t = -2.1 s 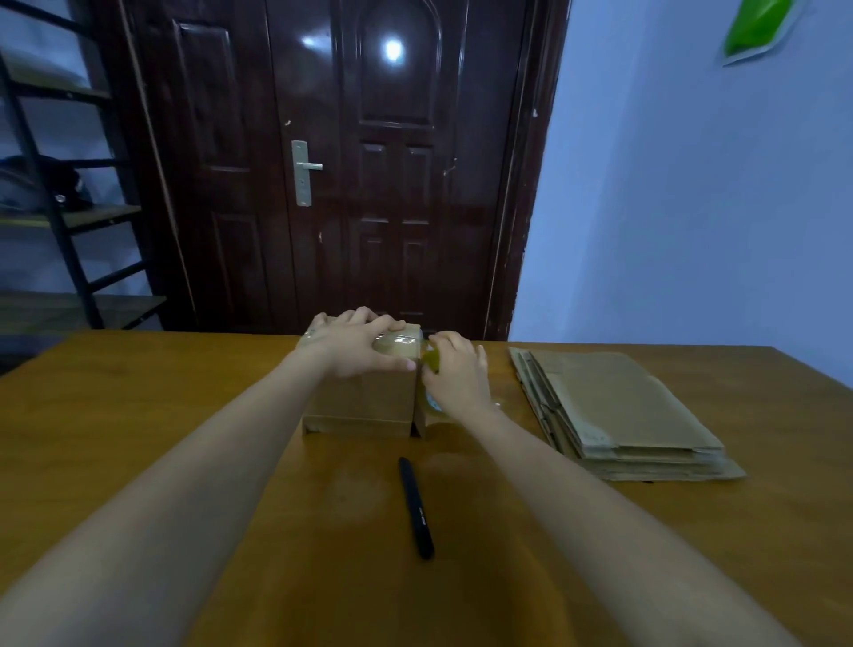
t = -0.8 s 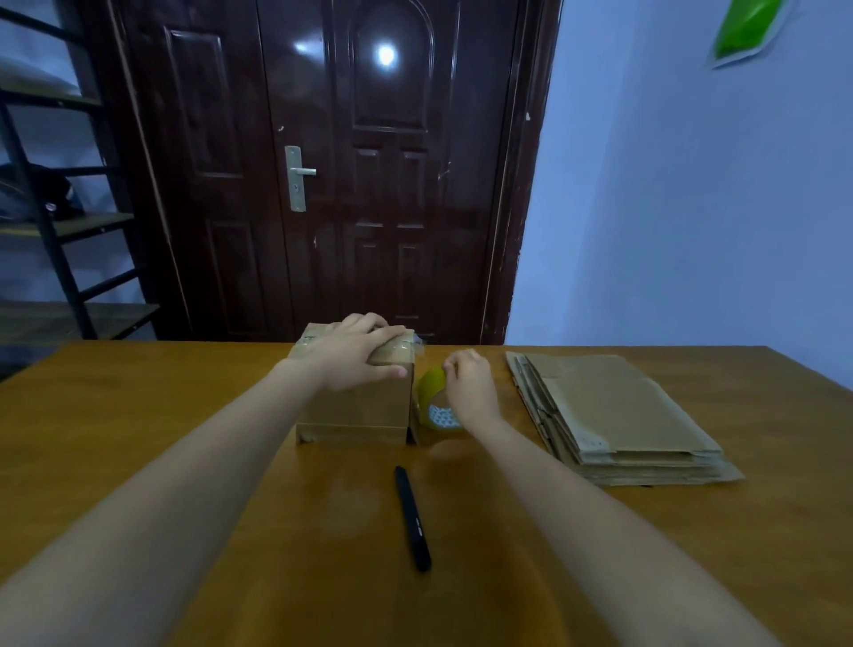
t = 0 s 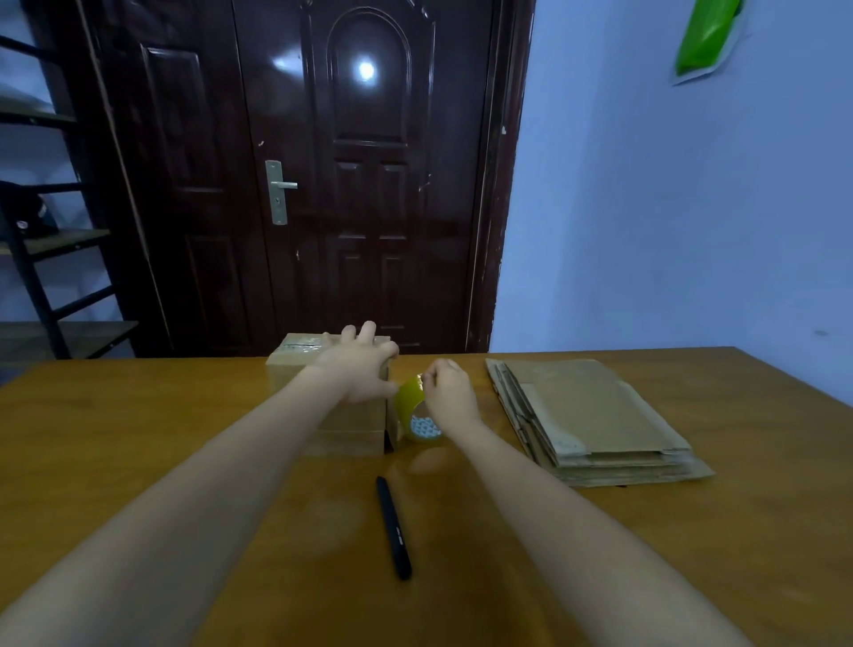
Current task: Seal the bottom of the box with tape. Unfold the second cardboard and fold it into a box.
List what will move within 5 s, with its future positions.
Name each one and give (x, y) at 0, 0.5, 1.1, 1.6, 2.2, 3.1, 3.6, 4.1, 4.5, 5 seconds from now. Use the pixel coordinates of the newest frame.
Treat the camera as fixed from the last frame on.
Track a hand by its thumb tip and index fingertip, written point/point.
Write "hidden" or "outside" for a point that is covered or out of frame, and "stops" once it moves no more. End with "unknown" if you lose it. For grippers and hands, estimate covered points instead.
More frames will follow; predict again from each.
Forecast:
small cardboard box: (336, 404) (336, 404) (336, 404) (336, 404) (336, 404) (316, 387) (320, 388) (347, 293) (341, 357) (281, 344)
yellowish packing tape roll: (418, 410) (411, 415) (429, 393) (389, 399) (326, 475) (309, 502) stops
left hand: (397, 385)/(394, 353) (423, 392)/(405, 363) (440, 406)/(413, 343) (394, 402)/(374, 343) (330, 508)/(339, 435) (287, 332)/(277, 337) (281, 341)/(284, 346) (300, 330)/(300, 319) (304, 388)/(296, 393) (263, 387)/(243, 384)
right hand: (428, 372)/(424, 381) (429, 370)/(421, 379) (455, 395)/(444, 395) (404, 400)/(375, 397) (425, 408)/(408, 402) (357, 341)/(387, 330) (365, 328)/(380, 344) (396, 334)/(401, 315) (390, 396)/(394, 388) (331, 388)/(329, 379)

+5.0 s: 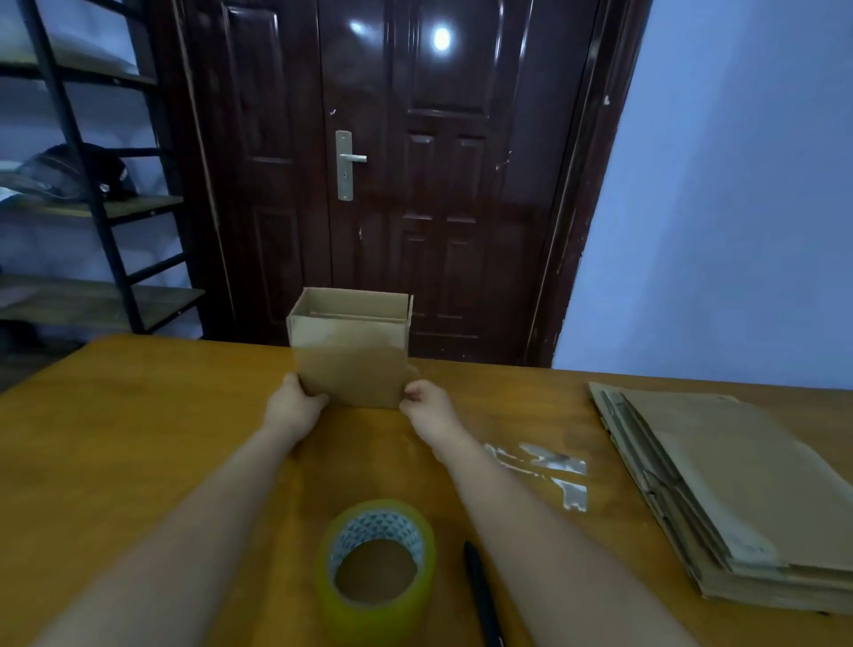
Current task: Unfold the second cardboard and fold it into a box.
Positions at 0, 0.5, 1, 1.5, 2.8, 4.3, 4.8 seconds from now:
small cardboard box: (352, 348) (334, 331) (332, 347) stops
small cardboard box: (746, 478) (746, 478) (746, 478) (746, 478) (713, 437) (464, 410) (445, 395)
left hand: (326, 393)/(304, 385) (318, 379)/(284, 359) (343, 419)/(338, 396) (527, 425)/(514, 394) (744, 447)/(685, 441) (536, 316)/(514, 286) (401, 314)/(395, 287)
right hand: (404, 402)/(401, 390) (369, 400)/(386, 368) (416, 429)/(410, 405) (607, 407)/(603, 395) (829, 479)/(831, 464) (466, 433)/(503, 370) (485, 450)/(490, 388)

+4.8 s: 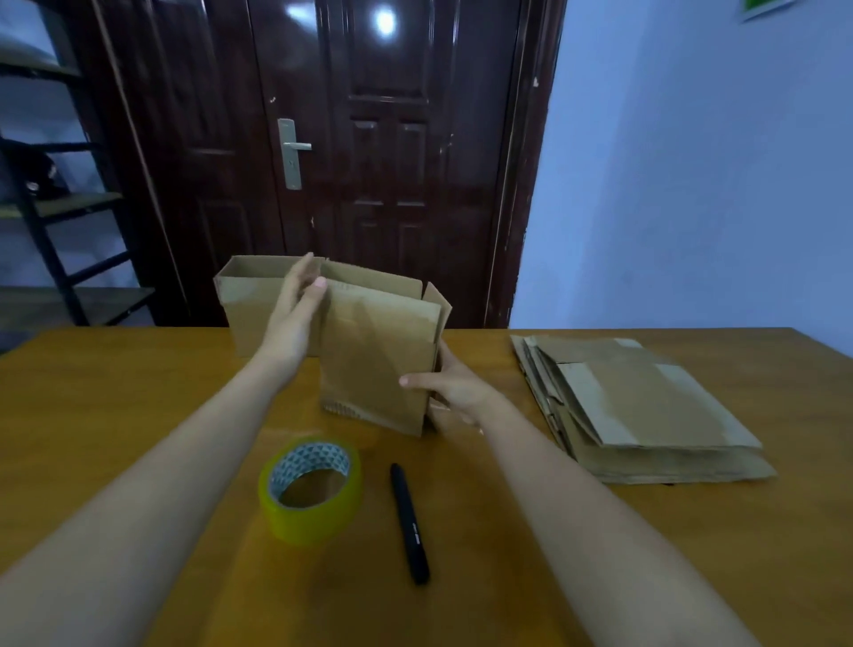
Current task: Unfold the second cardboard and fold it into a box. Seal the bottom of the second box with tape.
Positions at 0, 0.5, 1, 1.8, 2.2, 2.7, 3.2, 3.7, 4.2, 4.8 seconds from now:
small cardboard box: (378, 352) (363, 350) (358, 345) (350, 344) (352, 346) (352, 355) (350, 354) (350, 360) (349, 367) (342, 374)
yellowish packing tape roll: (311, 488) (311, 488) (311, 488) (311, 488) (311, 488) (311, 488) (311, 488) (311, 488) (311, 488) (328, 482)
left hand: (320, 276)/(316, 254) (315, 287)/(320, 296) (308, 279)/(321, 292) (321, 283)/(340, 296) (333, 296)/(326, 268) (331, 298)/(339, 298) (339, 294)/(340, 314) (329, 298)/(332, 299) (353, 366)/(340, 367) (328, 465)/(311, 498)
right hand: (406, 389)/(411, 339) (376, 351)/(401, 303) (401, 281)/(405, 252) (400, 269)/(409, 255) (397, 289)/(395, 282) (397, 285)/(396, 308) (387, 293)/(387, 313) (389, 297)/(386, 315) (405, 328)/(409, 320) (360, 480)/(354, 467)

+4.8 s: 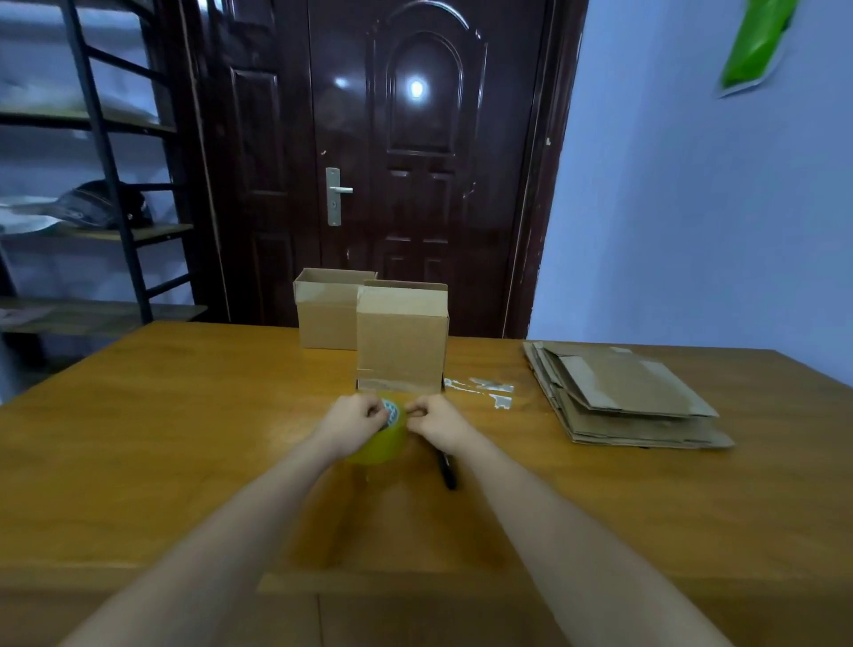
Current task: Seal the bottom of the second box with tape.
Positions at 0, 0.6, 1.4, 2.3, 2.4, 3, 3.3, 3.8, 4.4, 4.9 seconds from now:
yellowish packing tape roll: (377, 434) (369, 427) (420, 406) (418, 320) (421, 304) (441, 257) (463, 245) (452, 259) (500, 264) (498, 288)
left hand: (384, 409)/(374, 426) (384, 392)/(373, 404) (422, 383)/(397, 383) (378, 289)/(383, 302) (376, 266)/(389, 278) (393, 232)/(398, 235) (390, 196)/(392, 196) (365, 170)/(365, 172) (351, 198)/(348, 203) (346, 237)/(353, 239)
right hand: (406, 423)/(400, 417) (392, 406)/(401, 408) (396, 367)/(406, 369) (414, 288)/(415, 302) (424, 281)/(430, 288) (429, 231)/(442, 239) (429, 224)/(454, 235) (464, 219)/(462, 232) (465, 225)/(505, 233) (482, 244)/(490, 263)

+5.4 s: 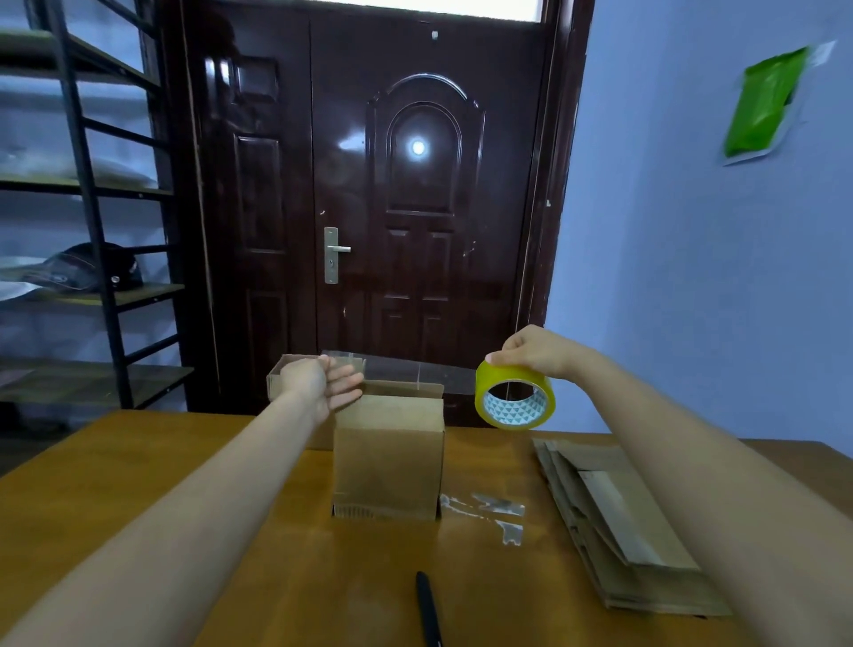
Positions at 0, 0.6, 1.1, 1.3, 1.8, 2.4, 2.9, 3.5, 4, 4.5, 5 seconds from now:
yellowish packing tape roll: (514, 394) (511, 400) (502, 398) (498, 391) (484, 405) (475, 422) (474, 427) (474, 431) (473, 432) (471, 435) (474, 441)
left hand: (322, 367)/(337, 365) (339, 363)/(350, 369) (338, 376)/(342, 375) (333, 378)/(336, 375) (316, 385)/(317, 383) (315, 397)/(317, 386) (314, 391)/(324, 386) (321, 420)/(327, 425) (324, 451)/(321, 454) (397, 408)/(388, 385) (437, 437)/(430, 403)
right hand: (482, 353)/(517, 366) (481, 364)/(515, 375) (473, 360)/(506, 373) (472, 351)/(504, 366) (459, 370)/(490, 376) (452, 391)/(480, 392) (451, 394)/(478, 400) (451, 395)/(477, 404) (453, 397)/(477, 409) (451, 400)/(477, 408) (452, 401)/(474, 418)

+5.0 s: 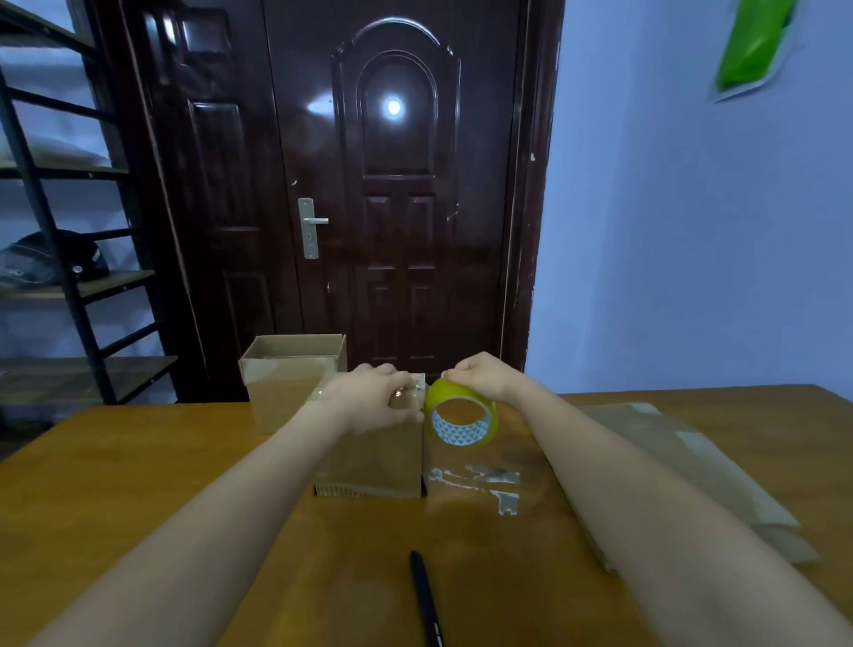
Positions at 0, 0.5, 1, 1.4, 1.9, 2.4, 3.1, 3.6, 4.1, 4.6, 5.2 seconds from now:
yellowish packing tape roll: (461, 414) (461, 414) (465, 454) (462, 462) (462, 462) (462, 462) (462, 462) (462, 462) (462, 462) (462, 462) (445, 456)
black pen-shaped cutter: (425, 599) (425, 599) (425, 599) (425, 599) (425, 599) (462, 580) (477, 441) (459, 439) (474, 462) (441, 559) (441, 559)
left hand: (423, 412)/(415, 376) (432, 422)/(415, 373) (433, 423)/(418, 376) (429, 426)/(433, 399) (428, 425)/(429, 403) (429, 424)/(427, 403) (429, 433)/(432, 400) (422, 443)/(431, 397) (413, 453)/(430, 399) stops
right hand: (438, 373)/(462, 388) (437, 371)/(448, 396) (442, 393)/(457, 411) (470, 367)/(460, 391) (430, 517)/(470, 537) (428, 572)/(450, 571) (451, 413)/(450, 414) (437, 413)/(437, 416) (442, 448)/(440, 451) (405, 522)/(409, 532) (423, 436)/(441, 394)

